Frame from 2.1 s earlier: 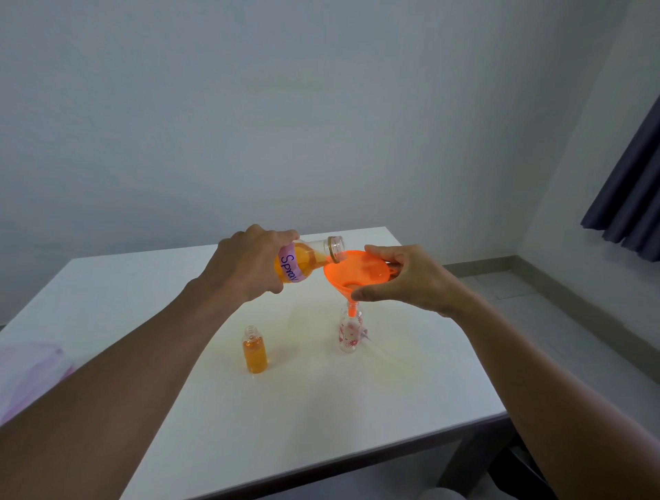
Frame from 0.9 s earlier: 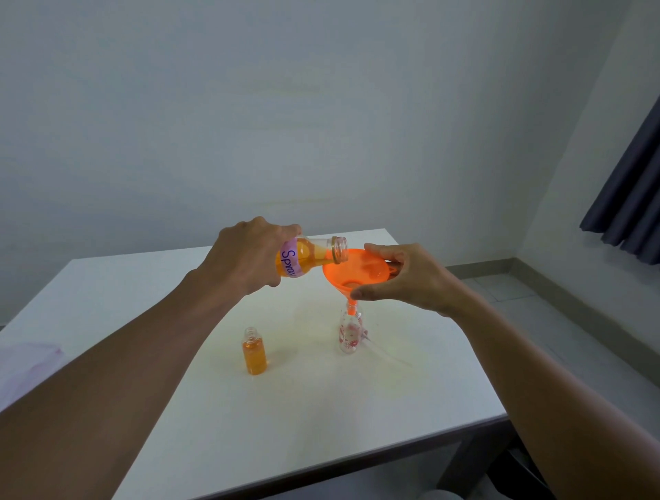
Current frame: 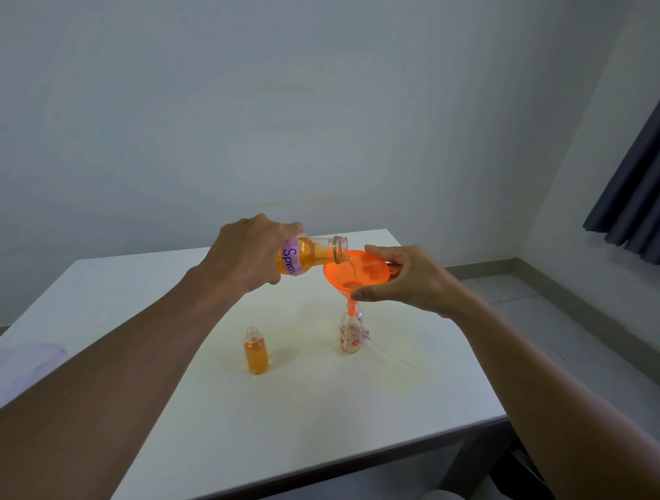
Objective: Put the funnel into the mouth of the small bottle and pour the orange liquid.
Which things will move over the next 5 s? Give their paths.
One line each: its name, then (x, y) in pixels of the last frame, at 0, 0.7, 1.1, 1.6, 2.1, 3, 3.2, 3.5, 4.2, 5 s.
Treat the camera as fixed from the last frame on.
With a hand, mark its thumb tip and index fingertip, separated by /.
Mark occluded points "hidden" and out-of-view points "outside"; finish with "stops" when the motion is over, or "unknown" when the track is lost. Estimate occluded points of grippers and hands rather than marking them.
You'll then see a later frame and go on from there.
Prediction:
left hand: (276, 268)/(296, 227) (273, 267)/(296, 223) (270, 265)/(294, 222) (271, 263)/(293, 221) (271, 264)/(293, 221) (269, 261)/(291, 218) (268, 261)/(290, 219) (268, 262)/(290, 219) (267, 260)/(289, 216) (270, 256)/(292, 214)

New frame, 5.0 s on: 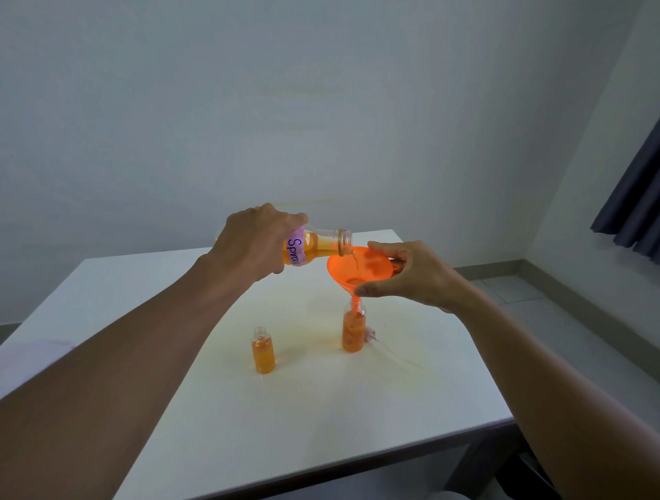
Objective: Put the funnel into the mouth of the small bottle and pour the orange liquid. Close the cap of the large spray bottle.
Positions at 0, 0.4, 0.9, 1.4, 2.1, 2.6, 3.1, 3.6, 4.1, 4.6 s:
large bottle labeled Spray: (293, 246) (293, 249) (290, 256) (279, 259) (254, 266) (165, 278) (104, 294) (108, 304) (106, 305) (98, 305)
orange funnel: (359, 270) (358, 270) (357, 266) (358, 265) (355, 263) (272, 245) (179, 295) (173, 304) (168, 302) (168, 302)
left hand: (278, 256)/(300, 214) (278, 262)/(299, 219) (281, 278)/(296, 228) (280, 281)/(280, 224) (261, 283)/(254, 228) (179, 285)/(150, 244) (121, 295)/(86, 264) (123, 304)/(86, 277) (124, 309)/(78, 282) (102, 285)/(77, 259)
right hand: (360, 293)/(368, 245) (359, 292)/(368, 245) (356, 287)/(368, 239) (356, 281)/(371, 237) (357, 280)/(370, 235) (264, 251)/(299, 212) (162, 285)/(210, 262) (154, 295)/(200, 282) (163, 260)/(188, 242) (174, 339)/(142, 328)

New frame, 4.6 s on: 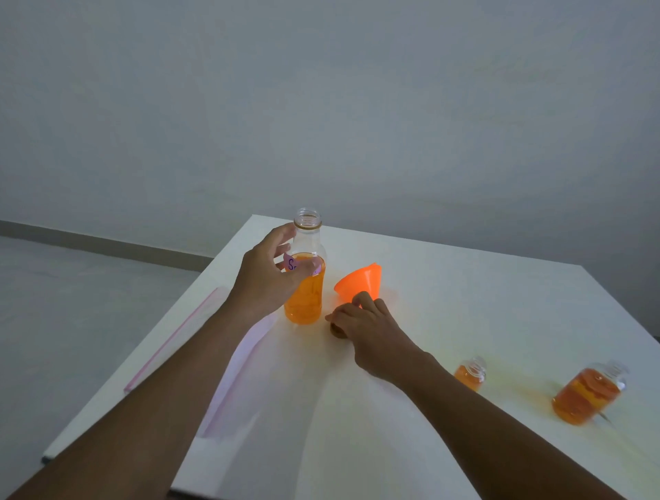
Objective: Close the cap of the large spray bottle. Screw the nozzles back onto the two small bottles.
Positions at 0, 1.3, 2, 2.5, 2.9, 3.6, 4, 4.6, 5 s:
gold bottle cap: (337, 329) hidden (307, 216) stops
pink spray nozzle: (355, 323) (355, 323) (355, 323) (355, 323) (355, 323) (355, 323) (355, 323) (349, 323) (377, 329)
left hand: (317, 255)/(295, 222) (314, 286)/(298, 246) (316, 292)/(298, 251) (315, 292)/(297, 259) (315, 296)/(298, 266) (315, 298)/(298, 269) (315, 302)/(299, 274) (297, 306)/(276, 264) (325, 374)/(328, 351)
right hand: (353, 328)/(325, 306) (283, 204)/(280, 200) (297, 219)/(286, 202) (292, 223)/(313, 209) (300, 222)/(327, 220) (303, 223)/(307, 223) (322, 221)/(315, 229) (349, 325)/(358, 324) (382, 332)/(382, 333)

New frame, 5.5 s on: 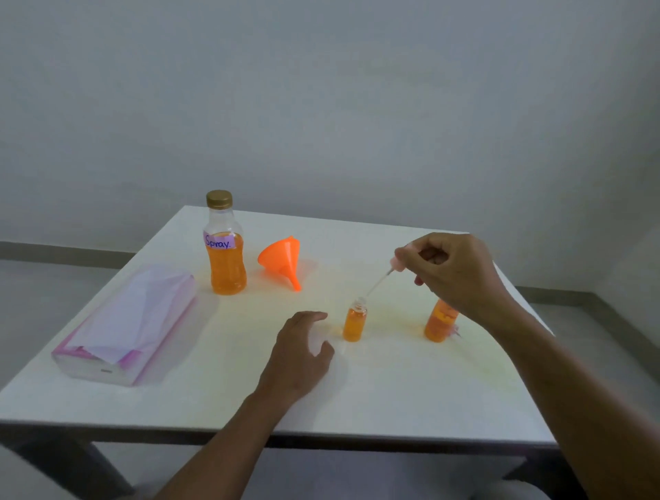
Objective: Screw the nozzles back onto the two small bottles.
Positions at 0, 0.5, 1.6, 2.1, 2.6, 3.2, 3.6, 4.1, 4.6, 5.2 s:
pink spray nozzle: (400, 262) (392, 266) (362, 292) (361, 296) (366, 297) (378, 300) (375, 297) (357, 293) (354, 298) (354, 298)
left hand: (330, 340)/(326, 311) (366, 332)/(350, 304) (363, 328)/(354, 309) (362, 328)/(350, 314) (361, 326)/(355, 311) (362, 326)/(355, 309) (359, 325)/(355, 310) (359, 322)/(344, 309) (365, 343)/(336, 325) (423, 337)/(428, 314)
right hand: (401, 253)/(402, 265) (392, 256)/(396, 268) (346, 308)/(378, 301) (358, 314)/(358, 287) (368, 307)/(357, 286) (377, 299)/(370, 303) (382, 305)/(374, 305) (374, 302)/(370, 274) (469, 361)/(464, 353) (461, 333)/(457, 323)

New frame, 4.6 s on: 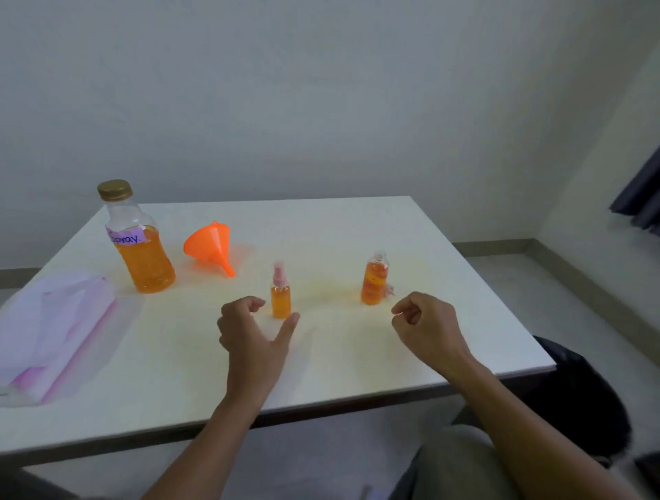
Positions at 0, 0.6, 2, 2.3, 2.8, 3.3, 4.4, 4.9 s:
pale pink spray nozzle with long tube: (390, 291) (394, 289) (434, 204) (404, 240) (393, 243) (393, 247) (395, 252) (388, 252)
left hand: (294, 317)/(262, 305) (356, 302)/(358, 278) (382, 288)/(369, 267) (383, 287)/(372, 266) (381, 286)/(373, 269) (381, 285)/(371, 269) (384, 287)/(376, 268) (384, 291)/(371, 267)
right hand: (399, 317)/(393, 311) (393, 292)/(390, 283) (432, 209)/(429, 196) (407, 249)/(397, 229) (382, 248)/(384, 233) (388, 256)/(381, 230) (384, 258)/(389, 254) (382, 259)/(382, 249)

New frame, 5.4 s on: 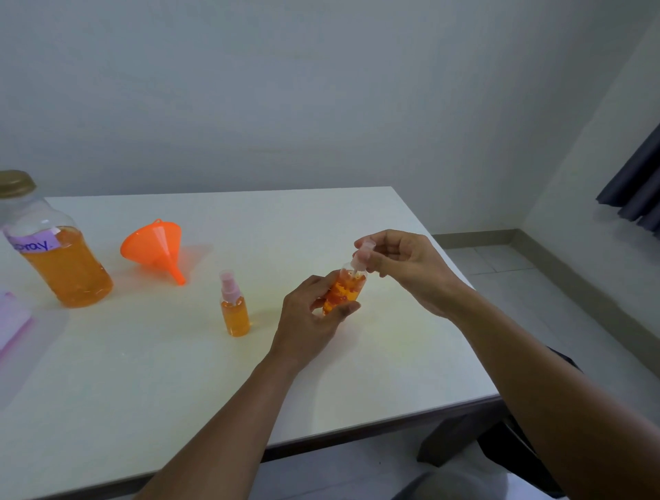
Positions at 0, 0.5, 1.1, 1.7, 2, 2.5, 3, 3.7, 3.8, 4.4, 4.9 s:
small patterned clear bottle: (344, 290) (343, 291) (347, 292) (337, 296) (338, 295) (362, 280) (381, 279) (382, 278) (395, 278) (457, 298) (418, 294)
pale pink spray nozzle with long tube: (363, 255) (361, 258) (363, 257) (349, 259) (354, 258) (386, 231) (371, 253) (371, 244) (385, 237) (439, 260) (392, 273)
tiny clear nozzle cover: hidden hidden hidden hidden hidden hidden hidden hidden hidden (398, 308) (354, 274)
left hand: (356, 300)/(339, 268) (355, 299)/(339, 269) (362, 306)/(346, 276) (361, 308)/(328, 280) (363, 305)/(329, 280) (362, 316)/(326, 279) (307, 331)/(306, 304) (305, 333)/(305, 307) (305, 332)/(306, 309) (398, 309)/(404, 294) (357, 271)/(351, 257)
right hand: (362, 251)/(358, 250) (362, 253)/(356, 256) (373, 241)/(361, 241) (387, 308)/(391, 295) (394, 285)/(400, 268) (370, 237)/(393, 208) (362, 280)/(364, 238) (364, 261)/(366, 228) (374, 254)/(381, 219) (429, 277)/(437, 248) (393, 302)/(399, 269)

